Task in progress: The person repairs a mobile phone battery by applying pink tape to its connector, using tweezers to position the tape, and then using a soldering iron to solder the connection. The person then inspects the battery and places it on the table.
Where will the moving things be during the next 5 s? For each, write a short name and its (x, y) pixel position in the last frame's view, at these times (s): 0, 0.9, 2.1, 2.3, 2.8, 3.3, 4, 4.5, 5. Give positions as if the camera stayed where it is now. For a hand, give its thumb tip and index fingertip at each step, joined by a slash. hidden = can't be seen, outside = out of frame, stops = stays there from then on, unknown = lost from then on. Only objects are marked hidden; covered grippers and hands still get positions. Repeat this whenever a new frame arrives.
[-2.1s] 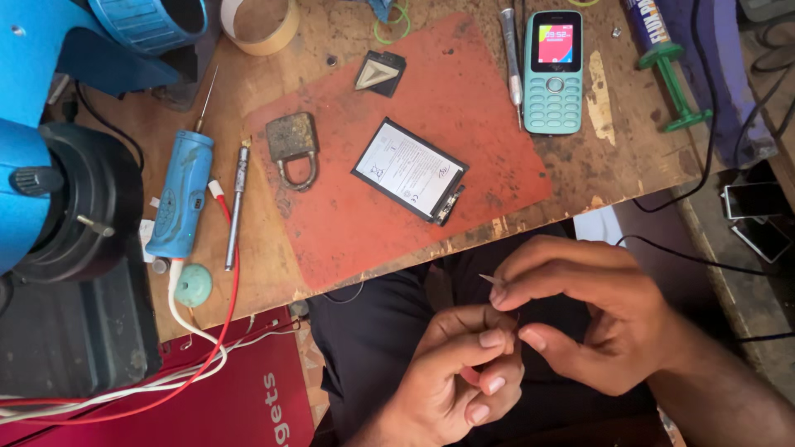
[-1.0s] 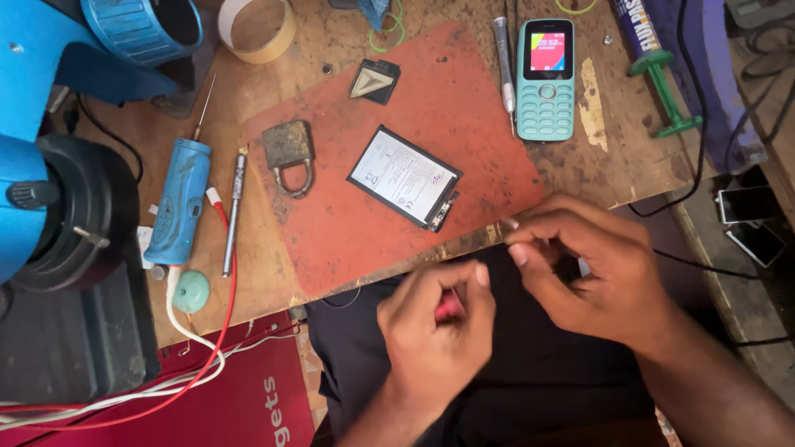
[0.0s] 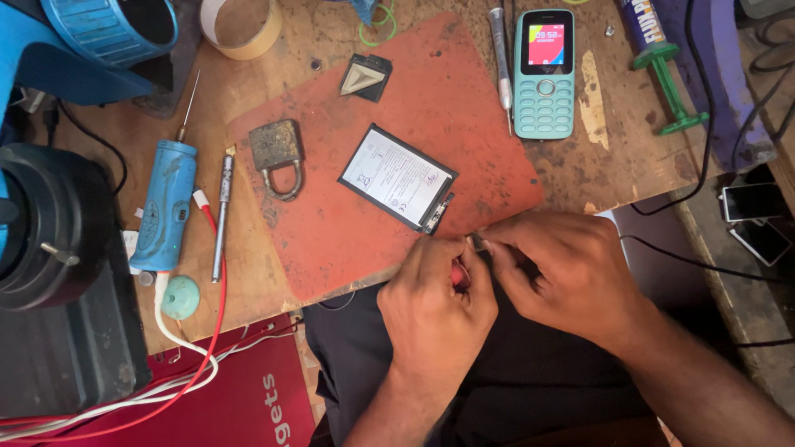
small pink spool: (458, 276) (453, 282) (442, 277) (442, 278) (434, 285) (442, 280) (435, 289) (473, 302) (487, 289)
small metal scalpel blade: (476, 240) (478, 237) (477, 236) (476, 237) (477, 233) (472, 242) (476, 233) (492, 230) (491, 227)
left hand: (472, 243)/(463, 259) (468, 246)/(462, 254) (461, 241)/(457, 252) (461, 240)/(457, 253) (457, 248)/(455, 255) (462, 241)/(456, 252) (455, 252)/(451, 259) (466, 262)/(475, 268) (470, 252)/(478, 267)

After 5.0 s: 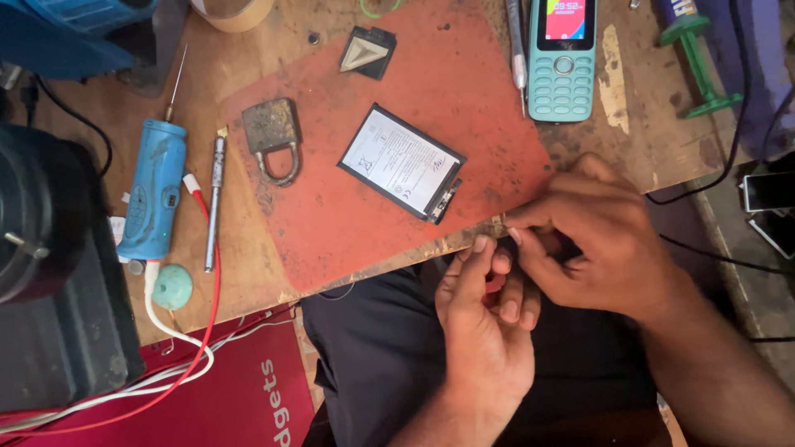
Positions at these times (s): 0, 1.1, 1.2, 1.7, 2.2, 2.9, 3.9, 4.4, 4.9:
small pink spool: (494, 284) (495, 285) (493, 292) (463, 291) (485, 295) (470, 259) stops
small metal scalpel blade: (501, 220) (506, 212) (509, 209) (513, 201) (514, 215) (508, 222) (500, 227) (499, 228) (509, 221)
left hand: (478, 245)/(486, 261) (478, 247)/(488, 260) (477, 252)/(485, 260) (503, 260)/(500, 257) (516, 252)/(508, 239) (489, 229)/(479, 237) stops
right hand: (519, 230)/(518, 221) (524, 215)/(523, 207) (525, 211)/(529, 203) (531, 239)/(518, 218) (525, 225)/(531, 225) (529, 230)/(533, 214) (516, 234)/(526, 229) (515, 239)/(525, 235) (520, 228)/(530, 220)

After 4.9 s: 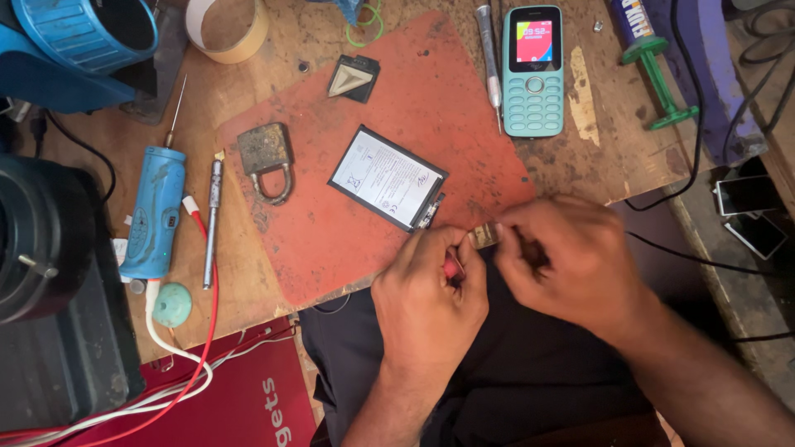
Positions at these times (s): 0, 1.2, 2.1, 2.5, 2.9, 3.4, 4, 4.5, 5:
small pink spool: (451, 267) (455, 309) (454, 266) (455, 266) (456, 269) (423, 296) (421, 295) (347, 252) (320, 202)
small metal scalpel blade: (489, 227) (501, 222) (490, 228) (490, 225) (494, 225) (511, 198) (519, 192) (522, 191) (543, 176)
left hand: (470, 239)/(463, 244) (498, 274)/(482, 257) (473, 234)/(462, 250) (469, 236)/(461, 249) (469, 236)/(461, 252) (454, 261)/(448, 257) (415, 298)/(430, 262) (364, 241)/(335, 216) (350, 215)/(293, 176)
right hand: (500, 233)/(508, 225) (514, 254)/(516, 251) (513, 238)/(512, 221) (513, 236)/(518, 219) (513, 239)/(521, 221) (531, 208)/(538, 199) (539, 199)/(541, 192) (542, 198)/(545, 192) (555, 181)/(563, 174)

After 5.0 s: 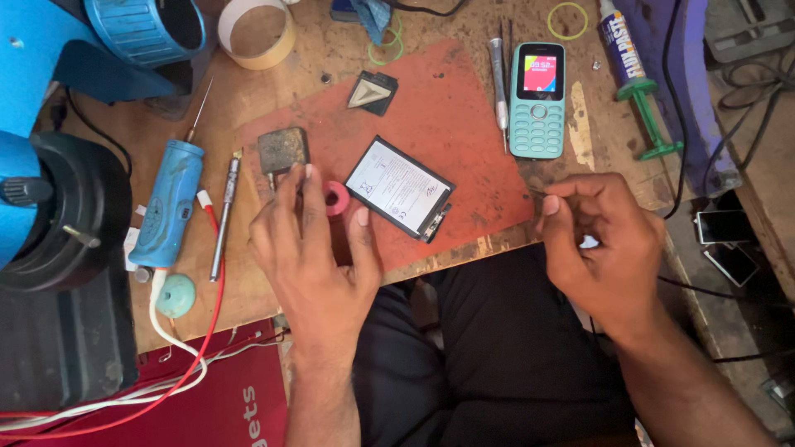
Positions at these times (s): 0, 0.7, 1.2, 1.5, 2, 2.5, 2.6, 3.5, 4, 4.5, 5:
small metal scalpel blade: (539, 191) hidden hidden hidden hidden (558, 192) stops
teal keypad phone: (537, 101) (537, 101) (556, 91) (565, 86) stops
dark metal tweezers: (507, 62) (507, 62) (481, 58) (465, 55) (439, 51) (288, 232) (300, 233) (431, 264) (414, 261) (344, 277) (364, 268)
left hand: (361, 212)/(312, 170) (364, 209)/(350, 192) (511, 86)/(501, 80) (506, 85)/(492, 70) (430, 89)/(419, 90) (303, 222)/(263, 198) (309, 224)/(285, 213) (448, 257)/(428, 250) (428, 250)/(418, 250) (362, 264)/(352, 259) (378, 260)/(370, 252)
right hand: (549, 197)/(557, 191) (560, 198)/(557, 174) (529, 199)/(550, 139) (545, 195)/(574, 134) (566, 203)/(585, 148) (571, 204)/(580, 144) (568, 207)/(577, 147) (561, 211)/(566, 154) (559, 215)/(566, 157) (448, 251)/(486, 174) (439, 242)/(448, 150)

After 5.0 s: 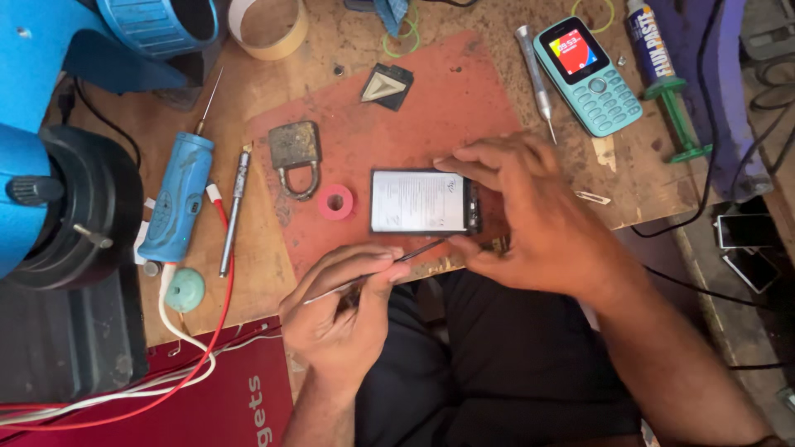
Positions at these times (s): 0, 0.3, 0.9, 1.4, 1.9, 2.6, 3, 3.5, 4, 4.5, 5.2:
dark metal tweezers: (375, 271) (411, 248) (416, 238) (420, 234) (419, 234) (423, 233) (420, 232) (420, 233) (421, 234) (424, 230) (436, 232)
left hand: (389, 262)/(382, 254) (428, 236)/(424, 230) (431, 231)/(431, 225) (432, 231)/(433, 225) (431, 230)/(430, 225) (436, 230)/(435, 224) (434, 226)/(434, 226) (434, 230)/(434, 226) (437, 231)/(438, 230) (438, 228)/(441, 229) (444, 228)/(446, 227)
right hand: (452, 244)/(466, 149) (513, 249)/(539, 167) (554, 224)/(559, 193) (559, 240)/(562, 203) (564, 244)/(563, 204) (563, 244)/(563, 204) (569, 241)/(560, 211) (568, 245)/(561, 217) (570, 246)/(559, 217) (571, 246)/(560, 217) outside

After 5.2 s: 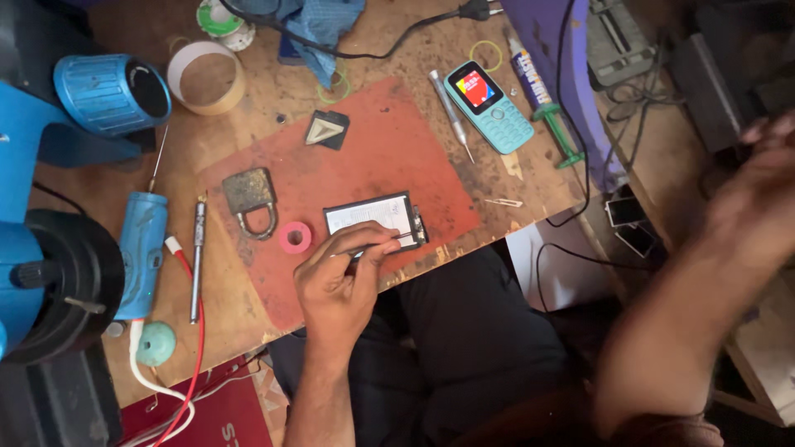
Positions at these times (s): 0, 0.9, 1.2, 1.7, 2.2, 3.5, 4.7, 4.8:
black soldering iron: hidden hidden (575, 290) (544, 276) (557, 278) stops

